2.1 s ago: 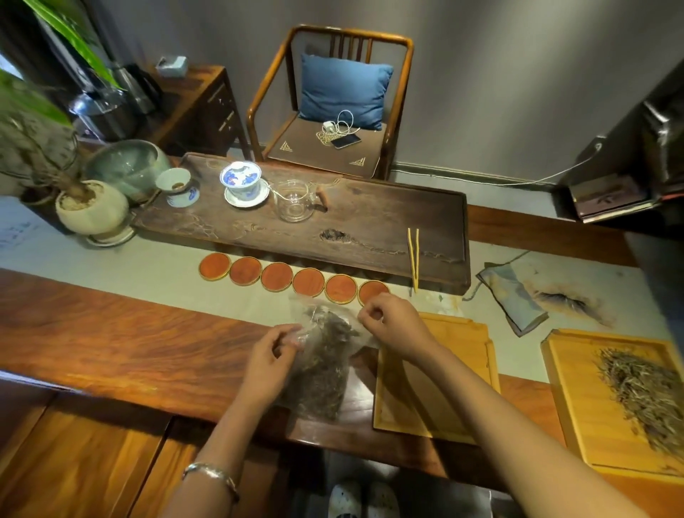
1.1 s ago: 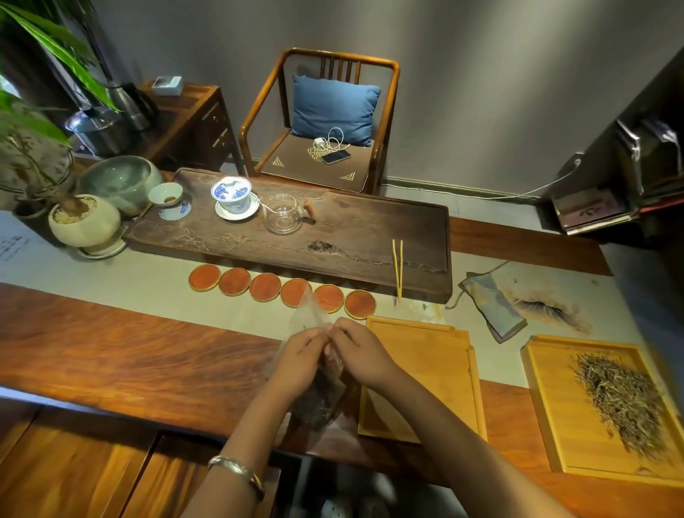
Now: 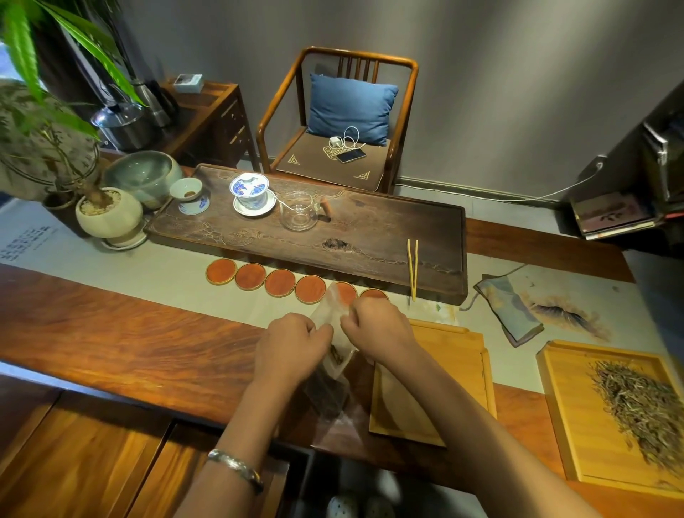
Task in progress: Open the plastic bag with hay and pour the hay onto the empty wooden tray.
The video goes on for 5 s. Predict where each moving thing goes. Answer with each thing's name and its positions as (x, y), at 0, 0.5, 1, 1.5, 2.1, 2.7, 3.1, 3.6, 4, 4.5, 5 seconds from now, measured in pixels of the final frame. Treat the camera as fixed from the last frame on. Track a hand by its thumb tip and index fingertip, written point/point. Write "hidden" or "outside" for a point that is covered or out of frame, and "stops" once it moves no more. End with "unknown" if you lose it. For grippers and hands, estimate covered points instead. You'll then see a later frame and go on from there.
clear plastic bag: (331, 361) (330, 363) (330, 358) (340, 357) (343, 342) (433, 350) (450, 378) (441, 396) (445, 407) (449, 405) (461, 402)
bunch of dry hay: (328, 390) (327, 394) (327, 376) (332, 378) (337, 369) (440, 398) (480, 433) (479, 450) (481, 454) (475, 415) (488, 412)
left hand: (325, 325)/(307, 353) (290, 318)/(287, 336) (353, 381)/(302, 291) (345, 353)/(331, 304) (353, 359)/(290, 279) (396, 390)/(384, 343) (442, 425)/(427, 377) (429, 402)/(417, 399) (432, 405)/(419, 410) (425, 391)/(409, 388) (414, 376)/(416, 366)
right hand: (347, 314)/(357, 325) (367, 314)/(373, 330) (364, 320)/(369, 337) (383, 309)/(376, 326) (323, 385)/(347, 342) (433, 396)/(413, 363) (453, 417)/(441, 393) (473, 411)/(463, 419) (483, 408)/(473, 430) (486, 397)/(481, 423) (496, 383)/(485, 405)

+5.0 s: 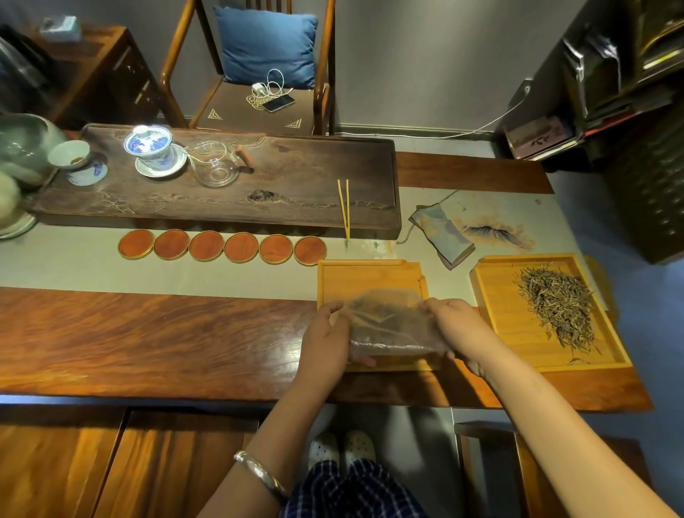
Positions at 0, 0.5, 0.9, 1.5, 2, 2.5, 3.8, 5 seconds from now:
clear plastic bag: (393, 326) (395, 322) (397, 320) (401, 326) (392, 327) (390, 324) (379, 329) (251, 307)
bunch of dry hay: (389, 320) (391, 310) (389, 304) (390, 298) (376, 305) stops
left hand: (346, 310)/(349, 300) (355, 322)/(355, 326) (353, 305)/(349, 297) (345, 305)/(358, 294) (349, 324)/(351, 317) (342, 305)/(342, 289) (332, 313)/(330, 295) (273, 325)/(259, 297)
right hand: (423, 301)/(417, 324) (428, 289)/(415, 313) (427, 290)/(425, 314) (429, 278)/(431, 315) (421, 299)/(420, 313) (428, 290)/(426, 298) (423, 294)/(421, 296) (283, 297)/(281, 278)

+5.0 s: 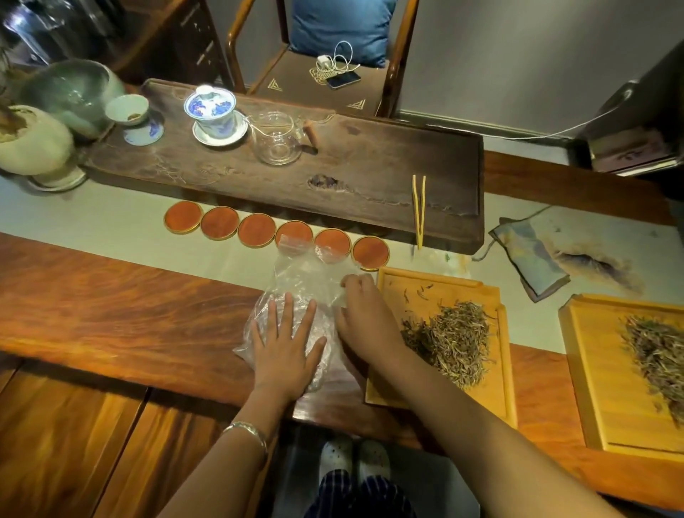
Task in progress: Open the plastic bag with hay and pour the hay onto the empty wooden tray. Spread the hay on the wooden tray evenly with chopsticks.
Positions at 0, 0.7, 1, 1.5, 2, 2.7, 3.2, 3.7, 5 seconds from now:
bunch of dry hay: (451, 342) (451, 342) (451, 342) (451, 342) (451, 342) (444, 341) (438, 345) (438, 345) (434, 351)
bamboo chopsticks: (419, 211) (419, 211) (417, 196) (419, 198) (498, 294) (433, 360) (463, 353) (439, 371) (451, 379)
left hand: (321, 335)/(308, 299) (319, 332)/(301, 296) (327, 307)/(326, 286) (378, 324)/(379, 303) (373, 326)/(378, 306) stops
right hand: (337, 306)/(337, 283) (310, 299)/(304, 271) (403, 200)/(417, 188) (420, 203)/(428, 201) (500, 305)/(502, 296) (445, 378)/(444, 369) (466, 369)/(469, 361) (448, 387)/(449, 377) (458, 399)/(460, 386)

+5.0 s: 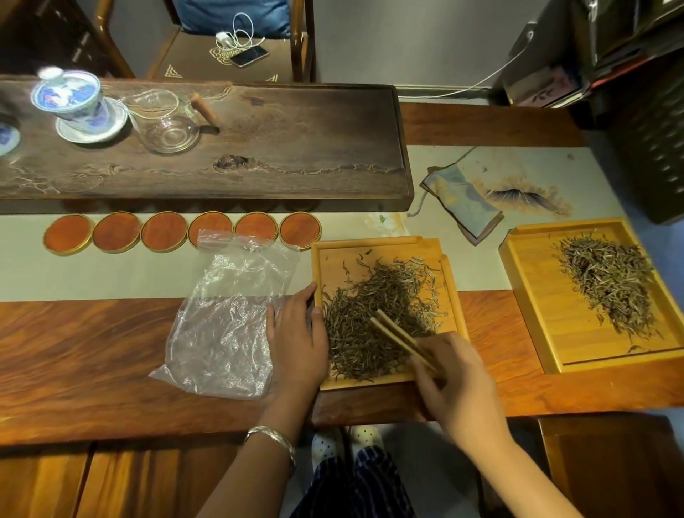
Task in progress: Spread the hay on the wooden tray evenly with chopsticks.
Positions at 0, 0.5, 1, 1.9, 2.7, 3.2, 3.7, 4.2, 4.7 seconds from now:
bunch of dry hay: (377, 317) (372, 312) (368, 311) (361, 310) (371, 308) (373, 311) stops
bamboo chopsticks: (406, 342) (387, 298) (376, 298) (354, 271) (363, 354) (381, 366) (442, 374) (452, 370) (417, 367)
right hand: (413, 361)/(412, 347) (396, 313)/(398, 307) (384, 313)/(387, 306) (364, 283)/(366, 274) (378, 370)/(377, 361) (394, 385)/(392, 370) (447, 396)/(448, 381) (457, 392)/(457, 378) (426, 388)/(424, 374)

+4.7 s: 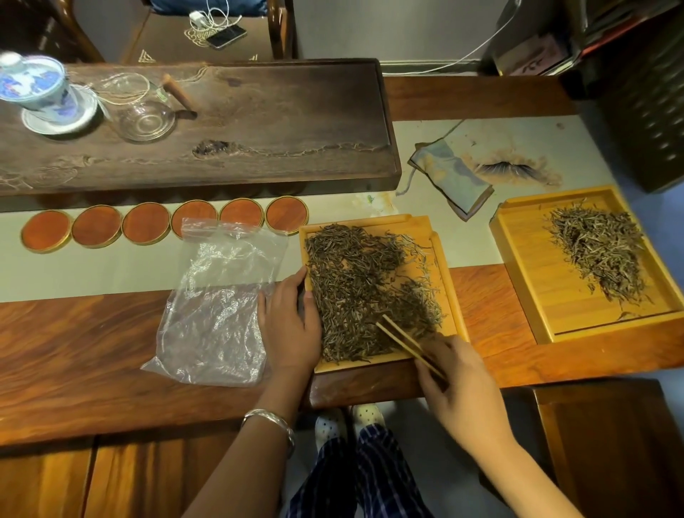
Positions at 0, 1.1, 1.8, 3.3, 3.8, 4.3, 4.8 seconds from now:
bamboo chopsticks: (410, 345) (459, 339) (408, 277) (407, 290) (393, 257) (396, 254) (390, 292)
right hand: (420, 365)/(417, 352) (465, 360)/(466, 346) (415, 291)/(417, 283) (413, 307)/(414, 298) (402, 270)/(405, 264) (404, 267)/(407, 259) (400, 303)/(398, 290)

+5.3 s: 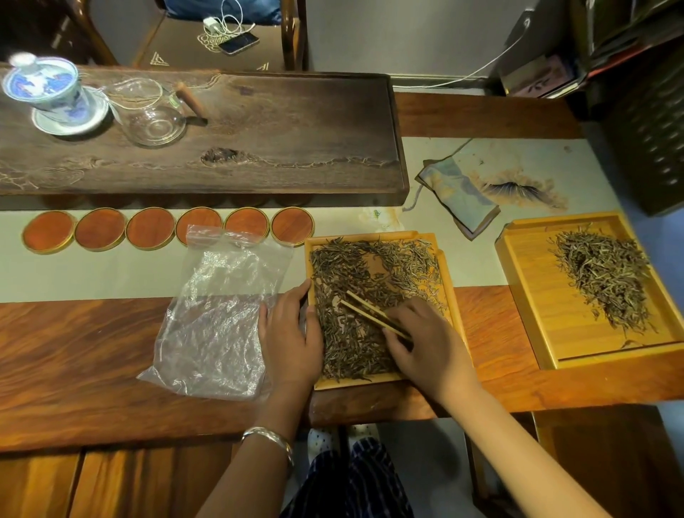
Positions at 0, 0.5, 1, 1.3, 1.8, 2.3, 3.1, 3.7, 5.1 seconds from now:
bamboo chopsticks: (376, 316) (437, 283) (421, 295) (440, 342) (442, 362) (459, 351) (438, 305) (404, 307) (394, 320)
right hand: (386, 330)/(385, 318) (443, 298)/(447, 287) (427, 310)/(429, 298) (453, 364)/(449, 348) (455, 384)/(450, 366) (468, 376)/(464, 357) (448, 325)/(449, 312) (411, 321)/(410, 309) (403, 332)/(403, 321)

